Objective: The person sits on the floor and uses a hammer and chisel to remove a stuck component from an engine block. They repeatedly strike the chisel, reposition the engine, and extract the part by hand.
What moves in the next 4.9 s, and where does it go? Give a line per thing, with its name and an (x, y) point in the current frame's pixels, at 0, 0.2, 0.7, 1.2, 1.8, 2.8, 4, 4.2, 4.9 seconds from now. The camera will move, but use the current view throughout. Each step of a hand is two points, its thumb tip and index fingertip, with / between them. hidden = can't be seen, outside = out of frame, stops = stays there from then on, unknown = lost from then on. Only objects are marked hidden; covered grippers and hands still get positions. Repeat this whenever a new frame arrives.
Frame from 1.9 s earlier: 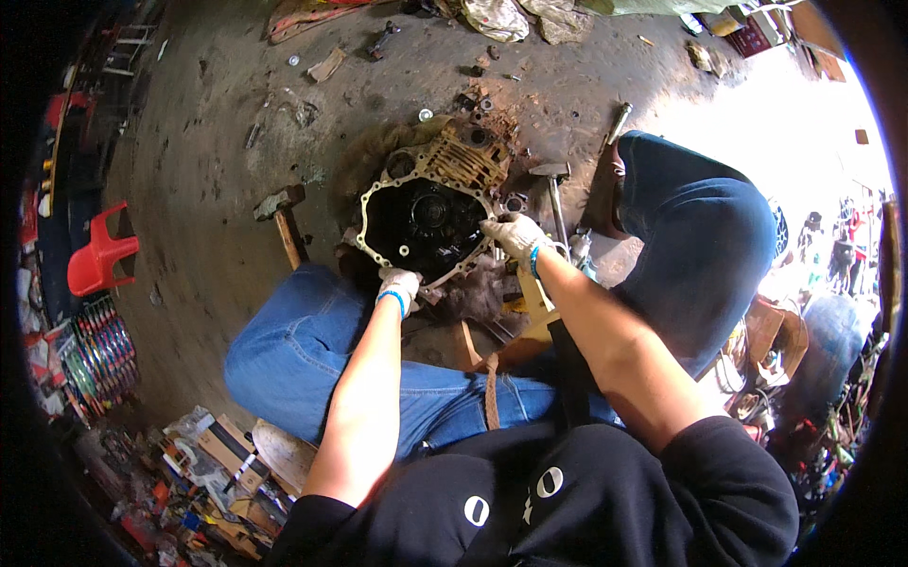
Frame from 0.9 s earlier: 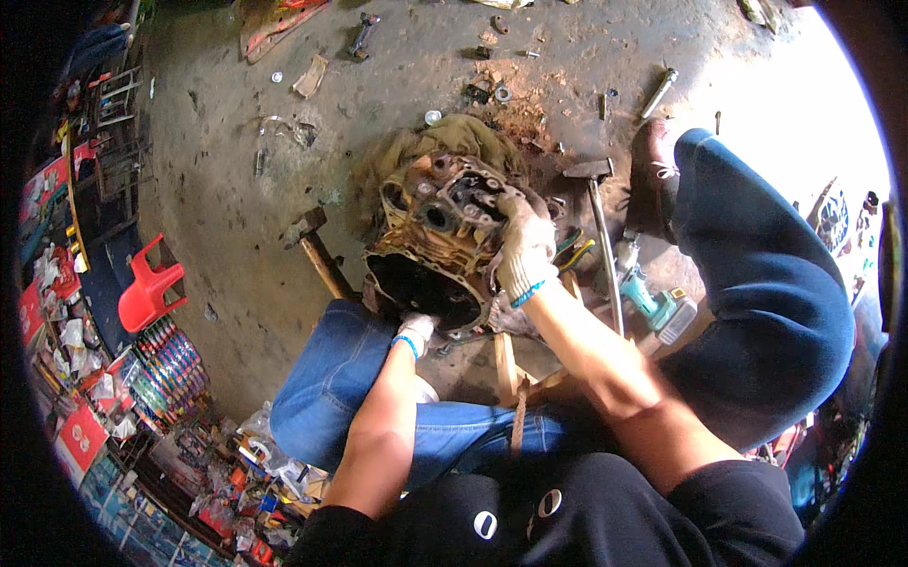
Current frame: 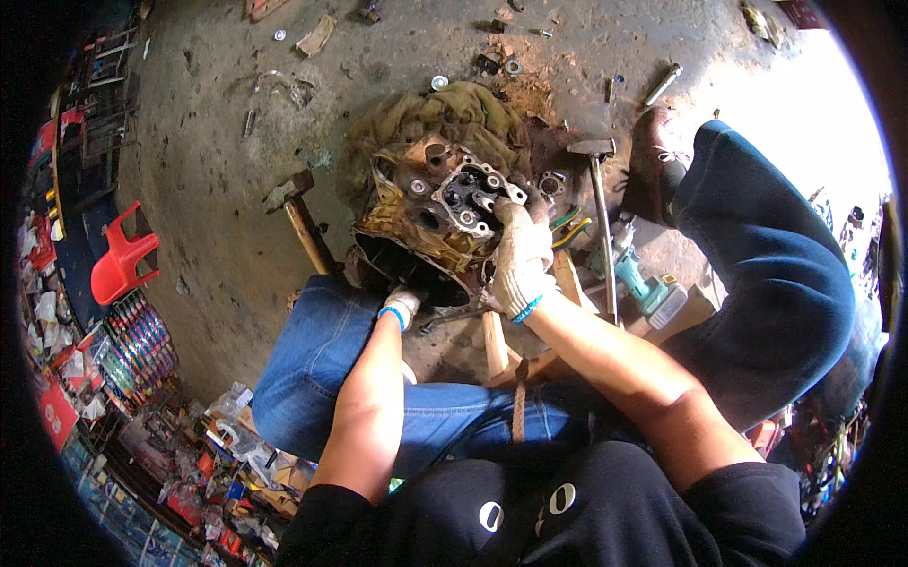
rusty engine block: (437, 227) (432, 230) (444, 211) (457, 190) (455, 181) (431, 181) (460, 165) (465, 154) (450, 162)
left hand: (429, 290)/(425, 279) (424, 292)/(422, 282) (428, 283)/(409, 270) (444, 252)/(441, 247) (445, 257)/(430, 251) (417, 262)/(363, 208) (467, 237)/(423, 168) (475, 248)/(456, 166) (430, 163)/(383, 125)
right hand: (502, 203)/(510, 180) (493, 216)/(503, 189) (523, 172)/(531, 165) (505, 208)/(531, 190) (510, 204)/(533, 194) (469, 246)/(464, 253) (482, 256)/(479, 258) (483, 258)/(471, 254) (471, 236)/(463, 238)

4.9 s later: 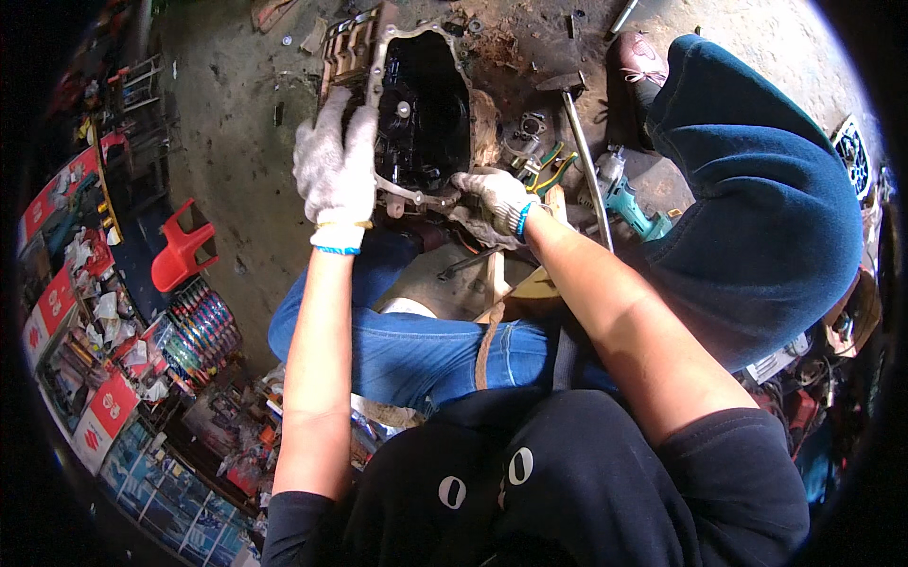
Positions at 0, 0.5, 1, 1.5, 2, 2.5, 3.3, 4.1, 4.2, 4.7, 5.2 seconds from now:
rusty engine block: (411, 113) (401, 120) (395, 130) (397, 142) (402, 149) (401, 149) (398, 146) (394, 145) (393, 144) (391, 140) (394, 156)
left hand: (369, 114)/(340, 95) (327, 118)/(314, 109) (325, 154)/(312, 127) (340, 171)/(330, 146) (357, 191)/(341, 163) (360, 189)/(341, 162) (343, 175)/(327, 155) (341, 172)/(325, 148) (343, 167)/(324, 144) (362, 167)/(323, 147) (368, 184)/(313, 167)
right hand: (454, 177)/(452, 181) (458, 175)/(451, 178) (453, 169)/(464, 173) (394, 209)/(389, 184) (386, 189)/(414, 190) (384, 206)/(385, 200) (414, 201)/(398, 193) (397, 204)/(396, 187) (395, 201)/(396, 184) (410, 200)/(411, 186) (453, 137)/(467, 126)

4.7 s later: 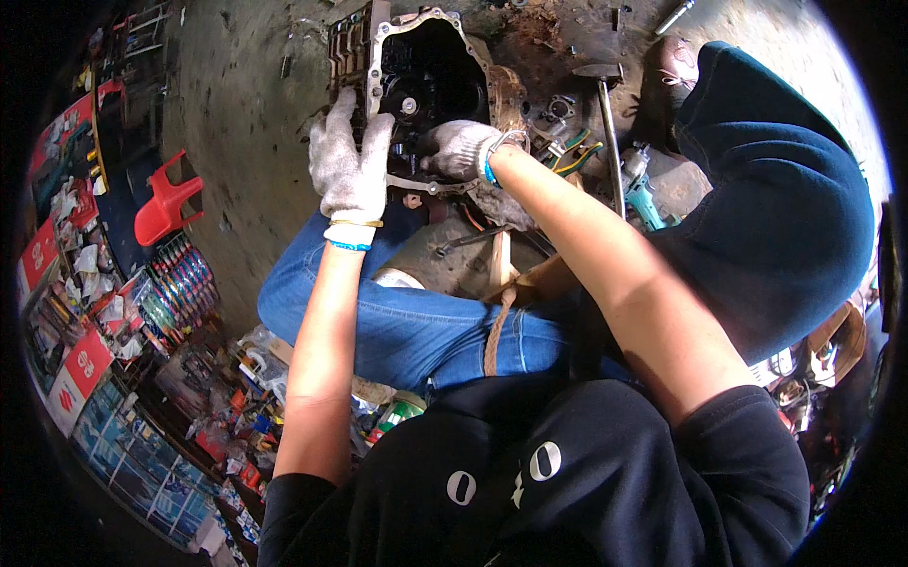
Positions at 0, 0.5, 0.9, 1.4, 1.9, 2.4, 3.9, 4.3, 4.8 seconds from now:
rusty engine block: (423, 96) (418, 116) (420, 128) (438, 124) (474, 82) (488, 88) (491, 68) (489, 74) (488, 77)
small metal-handled hammer: (610, 132) (610, 132) (610, 132) (610, 132) (610, 132) (616, 131) (488, 134) (510, 135) (478, 142)
left hand: (387, 120)/(346, 93) (387, 140)/(328, 116) (375, 174)/(333, 150) (386, 184)/(361, 158) (434, 150)/(408, 129) (449, 147)/(436, 140) (513, 145)/(514, 149) (502, 142)/(506, 155) (502, 148)/(503, 159)
right hand: (425, 166)/(426, 152) (483, 106)/(496, 98) (495, 117)/(523, 115) (528, 108)/(515, 120) (555, 66)/(554, 69) (620, 108)/(641, 110) (548, 142)/(563, 123) (559, 154)/(575, 141) (528, 150)/(552, 130)

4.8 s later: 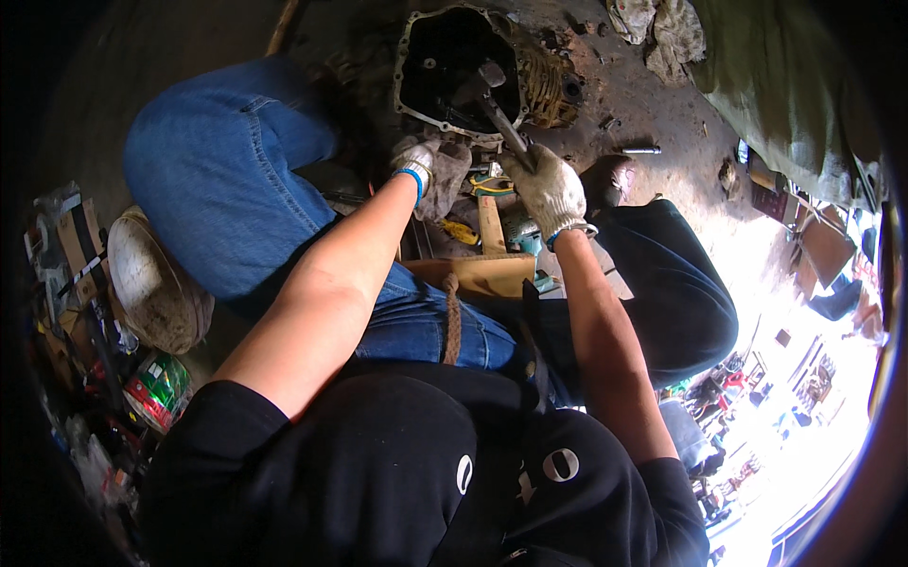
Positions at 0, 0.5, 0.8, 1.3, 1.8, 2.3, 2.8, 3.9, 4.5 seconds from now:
small metal-handled hammer: (505, 128) (481, 127) (483, 124) (481, 126) (488, 114) (473, 125) (470, 125) (460, 112) (460, 82)
left hand: (437, 137)/(421, 145) (440, 127)/(446, 124) (452, 137)/(435, 143) (450, 139)/(434, 145) (448, 136)/(436, 146) (451, 137)/(439, 149) (454, 142)/(437, 146) (452, 141)/(444, 141) (461, 140)/(449, 146)
right hand: (505, 159)/(524, 158) (491, 152)/(512, 149) (493, 151)/(513, 146) (491, 157)/(507, 145) (494, 147)/(510, 137) (488, 155)/(500, 142) (486, 155)/(500, 142) (482, 144)/(497, 124) (476, 128)/(493, 102)

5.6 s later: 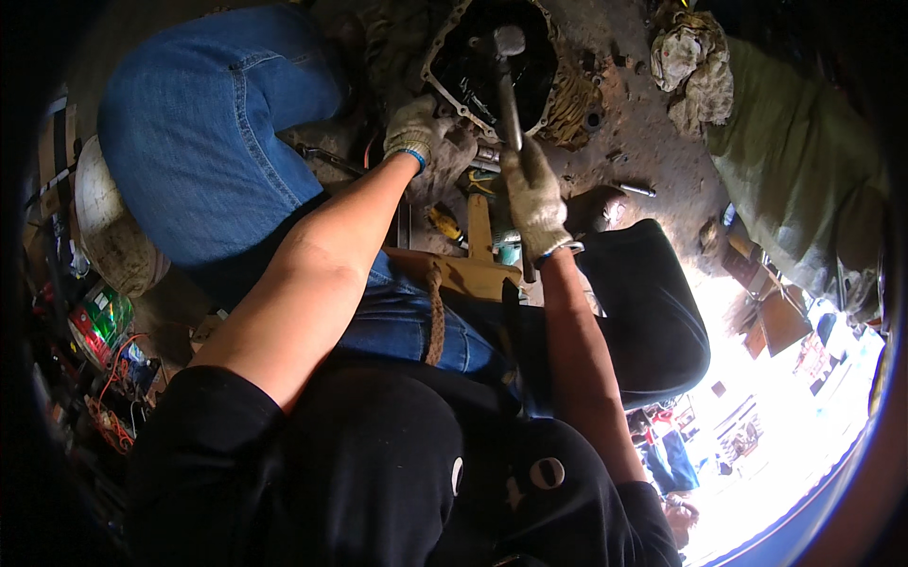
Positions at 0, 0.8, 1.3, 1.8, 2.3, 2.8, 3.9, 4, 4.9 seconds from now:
small metal-handled hammer: (511, 120) (504, 116) (505, 129) (513, 125) (514, 134) (517, 137) (510, 141) (510, 141) (520, 162)
left hand: (446, 117)/(438, 109) (418, 98)/(415, 100) (416, 108)/(416, 112) (451, 119)/(446, 117) (445, 117)/(459, 125) stops
right hand: (506, 153)/(517, 137) (501, 155)/(510, 149) (503, 162)/(508, 162) (509, 164)/(515, 167) (509, 179)/(515, 180) (510, 178)/(513, 185) (507, 183)/(513, 183) (506, 184)/(510, 189) (516, 199)/(523, 197)

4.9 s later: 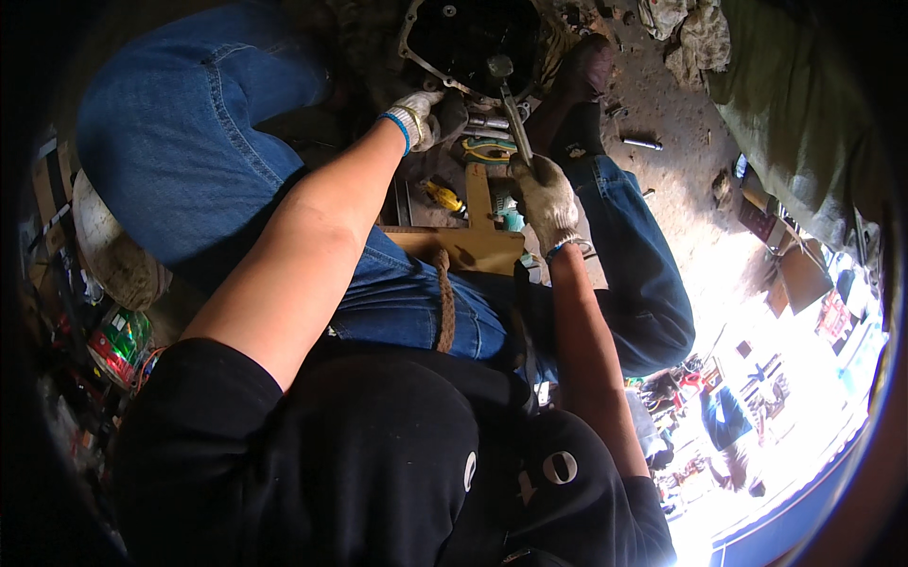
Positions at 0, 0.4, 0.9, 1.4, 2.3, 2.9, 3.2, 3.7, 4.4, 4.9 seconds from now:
small metal-handled hammer: (516, 125) (515, 129) (514, 135) (521, 136) (540, 124) (497, 131) (500, 129) (525, 127) (520, 124) (524, 140)
left hand: (436, 94)/(453, 101) (446, 95)/(449, 103) (442, 105)/(423, 98) (432, 103)/(425, 107) (439, 85)/(445, 86) (444, 93)/(449, 92) (427, 90)/(441, 92) (415, 116)/(408, 112) (336, 132)/(347, 131) (343, 143)/(352, 158)
right hand: (516, 163)/(524, 161) (514, 168)/(520, 161) (513, 174)/(518, 174) (519, 166)/(519, 170) (532, 151)/(531, 164) (499, 173)/(509, 172) (499, 173)/(511, 173) (512, 166)/(519, 166) (508, 153)/(512, 160) (509, 170)/(515, 178)

